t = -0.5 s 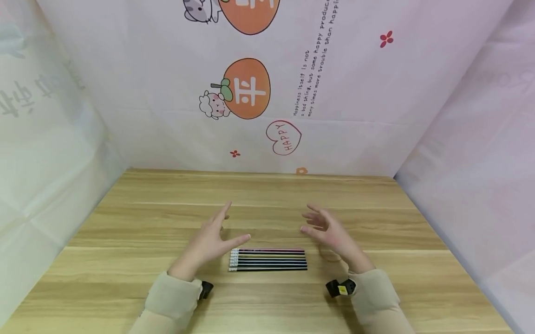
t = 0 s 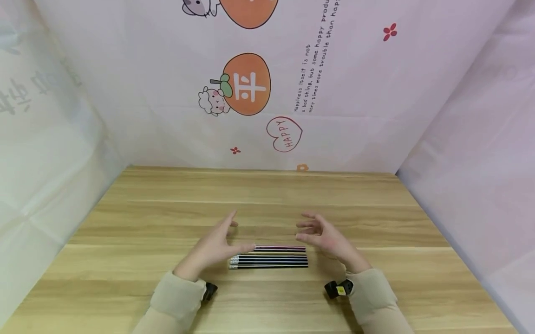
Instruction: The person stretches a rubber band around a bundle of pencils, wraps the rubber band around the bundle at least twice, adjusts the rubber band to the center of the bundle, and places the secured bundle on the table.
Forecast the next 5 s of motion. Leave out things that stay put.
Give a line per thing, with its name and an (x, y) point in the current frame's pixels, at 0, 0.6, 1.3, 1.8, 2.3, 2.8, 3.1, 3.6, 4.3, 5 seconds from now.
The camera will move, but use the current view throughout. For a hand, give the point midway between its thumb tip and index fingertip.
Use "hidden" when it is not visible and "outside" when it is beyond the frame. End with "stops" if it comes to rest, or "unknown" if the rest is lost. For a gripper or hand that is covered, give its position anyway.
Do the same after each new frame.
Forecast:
left hand: (250, 226) (255, 243) (257, 254) (256, 255) (256, 257) (256, 258) (256, 257) (256, 256) (255, 256) (250, 261)
right hand: (305, 224) (297, 239) (291, 253) (291, 255) (291, 255) (291, 256) (293, 256) stops

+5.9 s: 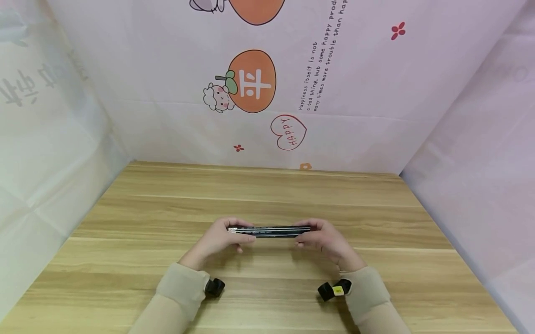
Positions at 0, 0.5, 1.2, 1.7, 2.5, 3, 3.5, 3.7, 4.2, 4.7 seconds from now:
yellow rubber band: (336, 247) (336, 247) (336, 247) (336, 247) (336, 247) (336, 247) (332, 250) (331, 248) (322, 230) (322, 225)
right hand: (300, 233) (297, 228) (292, 225) (297, 225) (326, 217) (336, 236) (339, 245) (336, 238) (328, 221) (331, 213)

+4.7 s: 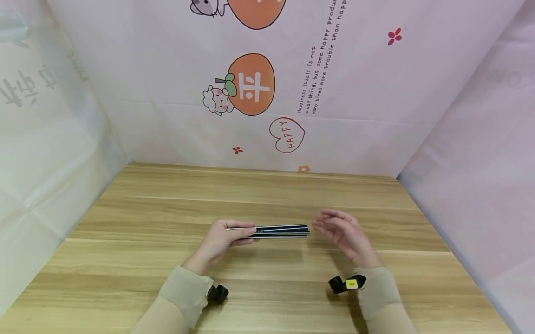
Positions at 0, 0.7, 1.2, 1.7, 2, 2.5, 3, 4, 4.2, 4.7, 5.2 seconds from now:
bundle of striped pencils: (268, 232) (269, 231) (267, 229) (270, 232) (273, 233) (273, 229) (278, 231) (280, 228) (278, 224) stops
yellow rubber band: (319, 226) (316, 226) (309, 225) (300, 227) (296, 228) (296, 228) (301, 231) (302, 227) (300, 221) stops
right hand: (329, 215) (325, 213) (313, 216) (295, 226) (292, 230) (291, 231) (290, 231) (304, 213) (307, 211) (312, 210) (313, 209)

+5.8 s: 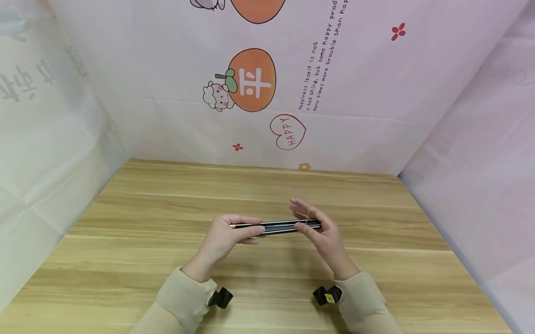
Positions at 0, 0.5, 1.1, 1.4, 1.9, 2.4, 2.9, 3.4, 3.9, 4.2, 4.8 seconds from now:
bundle of striped pencils: (276, 227) (274, 233) (281, 239) (280, 228) (278, 221) (276, 220) (269, 223) (270, 226) (269, 225) (276, 231) (275, 230)
yellow rubber band: (307, 218) (299, 232) (305, 242) (302, 226) (300, 216) (298, 216) (296, 221) (294, 226) (293, 223) (291, 231) (292, 230)
right hand: (299, 213) (296, 219) (295, 220) (302, 213) (320, 206) (318, 207) (299, 223) (308, 224) (301, 227) (294, 233) (298, 234)

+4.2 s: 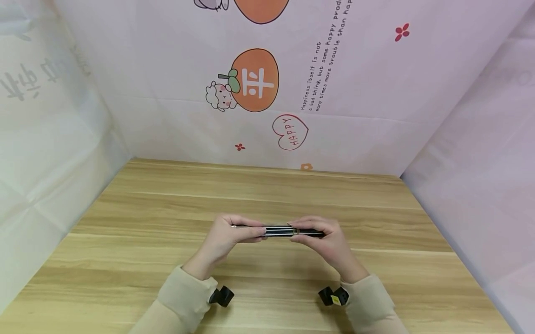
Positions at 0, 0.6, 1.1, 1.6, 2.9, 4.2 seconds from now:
yellow rubber band: (293, 231) (294, 231) (291, 238) (290, 234) (278, 231) (281, 225)
left hand: (269, 229) (268, 228) (277, 235) (274, 232) (266, 223) (254, 218)
right hand: (297, 234) (300, 234) (290, 240) (291, 237) (297, 230) (307, 226)

